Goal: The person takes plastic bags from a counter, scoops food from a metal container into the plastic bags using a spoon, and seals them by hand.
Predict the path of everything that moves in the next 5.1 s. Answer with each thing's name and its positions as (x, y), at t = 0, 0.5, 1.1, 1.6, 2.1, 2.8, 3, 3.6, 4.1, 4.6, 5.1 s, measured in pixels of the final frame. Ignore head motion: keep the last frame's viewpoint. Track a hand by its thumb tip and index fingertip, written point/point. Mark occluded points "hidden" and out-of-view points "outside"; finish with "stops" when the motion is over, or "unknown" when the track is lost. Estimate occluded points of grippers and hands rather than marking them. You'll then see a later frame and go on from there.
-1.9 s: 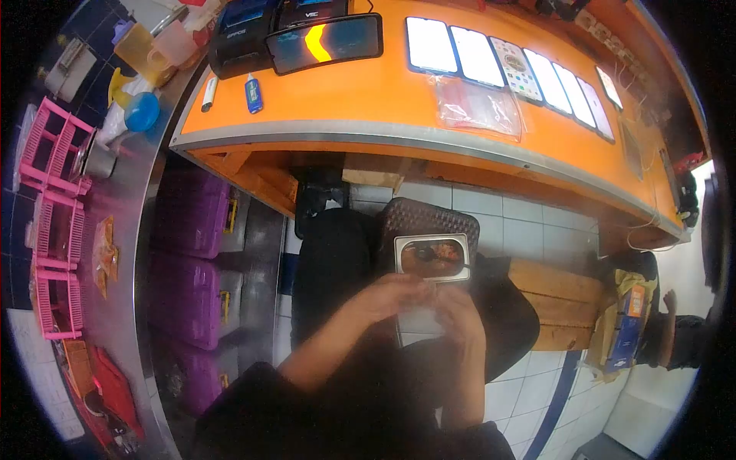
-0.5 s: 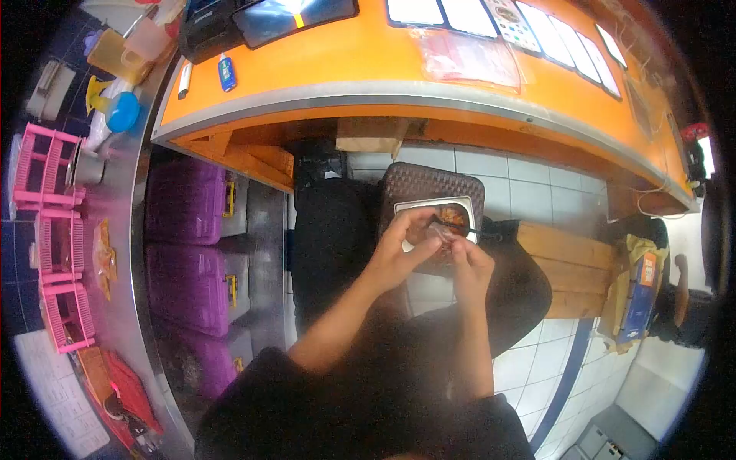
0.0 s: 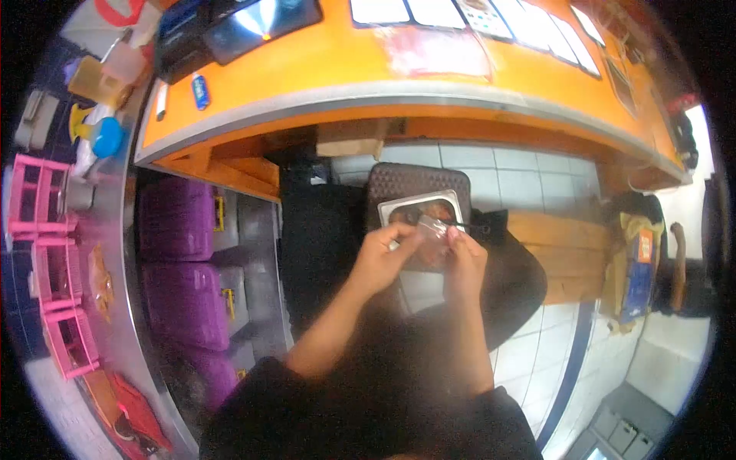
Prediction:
small clear plastic bag of sauce: (431, 239) (426, 237) (424, 242) (421, 249) (420, 252) (417, 248) (406, 246) (114, 333) (106, 322) stops
left hand: (419, 233)/(419, 231) (411, 230)/(411, 229) (411, 234)/(414, 233) (416, 242)/(414, 238) (406, 238)/(407, 235) (399, 233)/(398, 230) (406, 254)/(408, 243) (91, 336)/(108, 331) (245, 381)/(216, 315) (489, 374)/(534, 335) (338, 248)/(321, 187)
right hand: (451, 230)/(438, 228) (443, 232)/(438, 234) (436, 240)/(430, 238) (423, 247)/(425, 243) (430, 248)/(433, 246) (440, 250)/(442, 250) (436, 251)/(438, 248) (485, 48)/(496, 66) (498, 49)/(498, 58) (501, 55)/(498, 58) (594, 116)/(587, 102)

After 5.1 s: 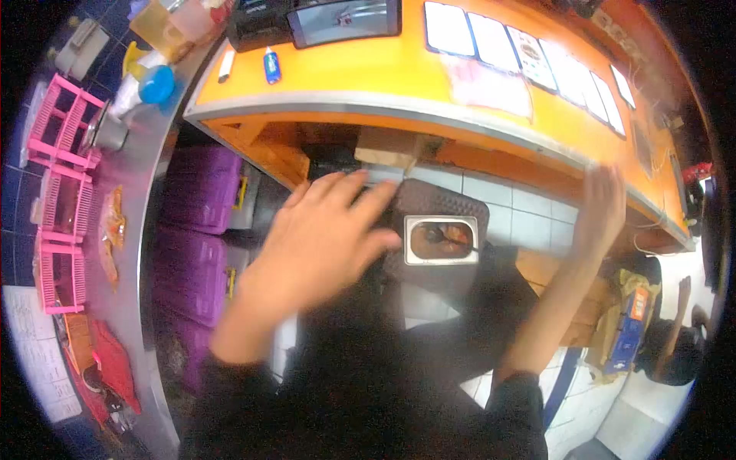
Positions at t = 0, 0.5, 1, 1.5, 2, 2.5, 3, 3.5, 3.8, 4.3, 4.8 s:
small clear plastic bag: hidden (449, 277) (450, 281) (447, 283) (443, 285) (454, 290) (455, 247) (447, 253) (448, 279) (438, 267) (442, 269)
left hand: (392, 235)/(388, 179) (384, 279)/(370, 238) (443, 275)/(437, 268) (445, 280)/(441, 279) (439, 284)/(435, 279) (442, 279)/(435, 279) (441, 262)/(434, 262) (439, 261)/(441, 259) (448, 266)/(445, 270) (433, 263)/(426, 262) (436, 271)/(432, 265)
right hand: (613, 170)/(609, 158) (451, 270)/(450, 264) (444, 294)/(452, 276) (448, 284)/(468, 270) (445, 284)/(459, 271) (451, 280)/(461, 275) (459, 270)/(463, 269) (448, 272)/(450, 272) (457, 270)/(453, 271) (440, 273)/(452, 260) (444, 268)/(464, 261)

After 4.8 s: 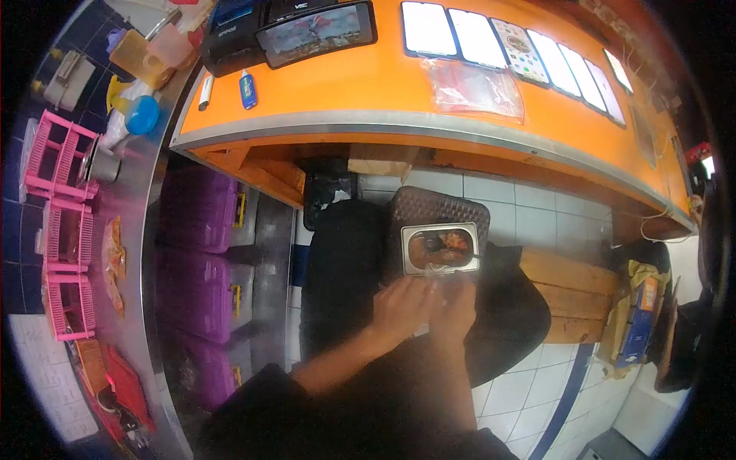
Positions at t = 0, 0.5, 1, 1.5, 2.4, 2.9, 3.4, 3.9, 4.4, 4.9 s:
left hand: (432, 286)/(428, 280) (432, 286)/(425, 282) (437, 289)/(429, 276) (422, 266)/(415, 278) (432, 270)/(429, 279) (433, 292)/(431, 272) (426, 282)/(423, 280) (427, 275)/(421, 278) stops
right hand: (441, 281)/(461, 272) (446, 286)/(463, 272) (453, 275)/(468, 262) (454, 288)/(471, 269) (445, 294)/(454, 282) (450, 285)/(461, 286) (445, 285)/(454, 293) (447, 282)/(455, 290) (447, 276)/(455, 285) (449, 286)/(464, 289)

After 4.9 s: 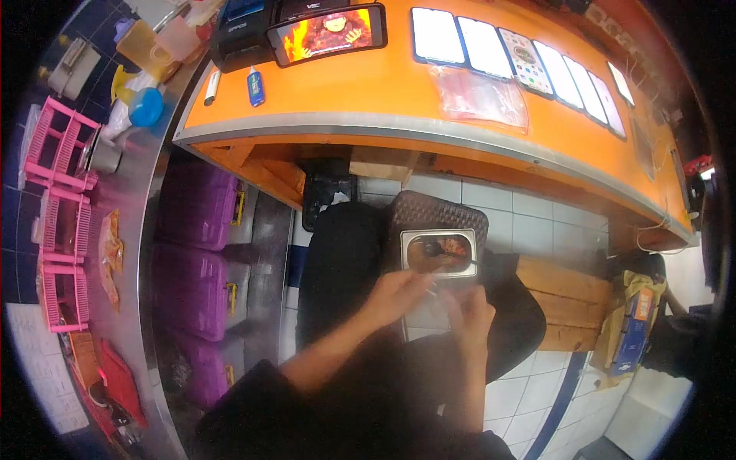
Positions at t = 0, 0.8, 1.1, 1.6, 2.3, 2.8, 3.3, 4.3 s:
small clear plastic bag: (437, 294) (381, 241) (362, 232) (363, 233) (366, 234) (369, 233) (372, 235) (377, 236)
black spoon: (447, 254) (447, 254) (447, 254) (444, 260) (429, 270) (438, 264) (439, 263) (432, 268)
left hand: (427, 277)/(422, 286) (363, 212)/(372, 213) (347, 199)/(359, 201) (346, 198)/(356, 200) (348, 202)/(356, 205) (352, 202)/(360, 204) (356, 203)/(364, 207) (363, 204)/(369, 207)
right hand: (448, 291)/(462, 294) (473, 292)/(473, 290) (486, 261)/(481, 255) (472, 258)/(467, 263) (447, 279)/(446, 277) (466, 267)/(460, 268) (464, 266)/(457, 266) (441, 281)/(442, 275)

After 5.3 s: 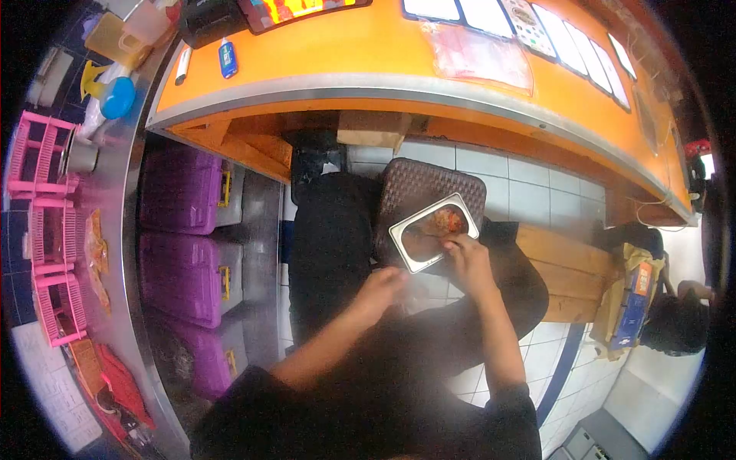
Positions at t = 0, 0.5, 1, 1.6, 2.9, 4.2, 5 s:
small clear plastic bag: (403, 294) (413, 231) (415, 222) (409, 222) (414, 230) (412, 231) (438, 231)
black spoon: (437, 240) (448, 238) (459, 232) (455, 234) (457, 240) (462, 240) (476, 242)
rectangular steel food container: (434, 231) (451, 225) stops
left hand: (404, 272)/(410, 276) (406, 217)/(412, 218) (412, 206)/(415, 207) (404, 200)/(410, 204) (404, 213)/(410, 215) (401, 211)/(407, 216) (428, 212)/(431, 218)
right hand: (448, 242)/(449, 238) (453, 234)/(450, 233) (469, 228)/(466, 231) (501, 225)/(487, 229) (506, 238)/(492, 240) (513, 244)/(499, 242) (522, 250)/(509, 247)

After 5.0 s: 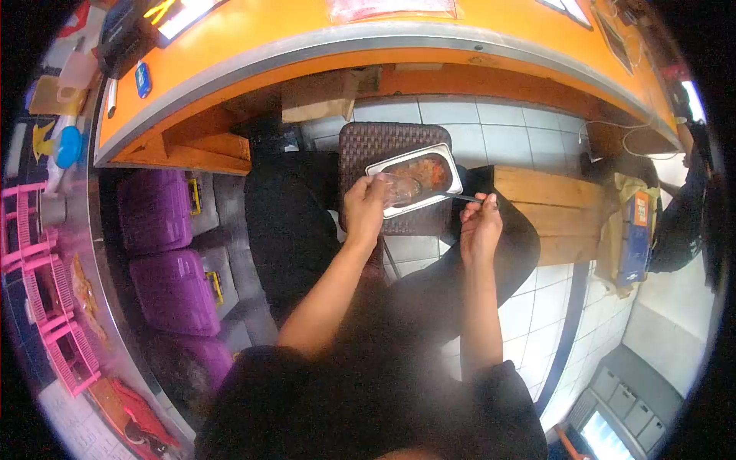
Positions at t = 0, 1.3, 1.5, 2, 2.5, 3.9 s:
small clear plastic bag: (397, 190) (399, 191) (389, 190) (353, 183) (354, 185) (376, 187)
black spoon: (443, 193) (424, 204) (445, 195) (414, 196) (429, 185) (429, 189)
left hand: (381, 172)/(387, 177) (376, 161)/(398, 166) (367, 163)/(389, 168) (327, 170)/(347, 169) (334, 171)/(351, 171) (353, 171)/(372, 170)
right hand: (496, 194)/(481, 193) (468, 261)/(469, 245) (513, 218)/(497, 212) (431, 193)/(425, 195) (480, 179)/(464, 181) (490, 197)/(474, 193)

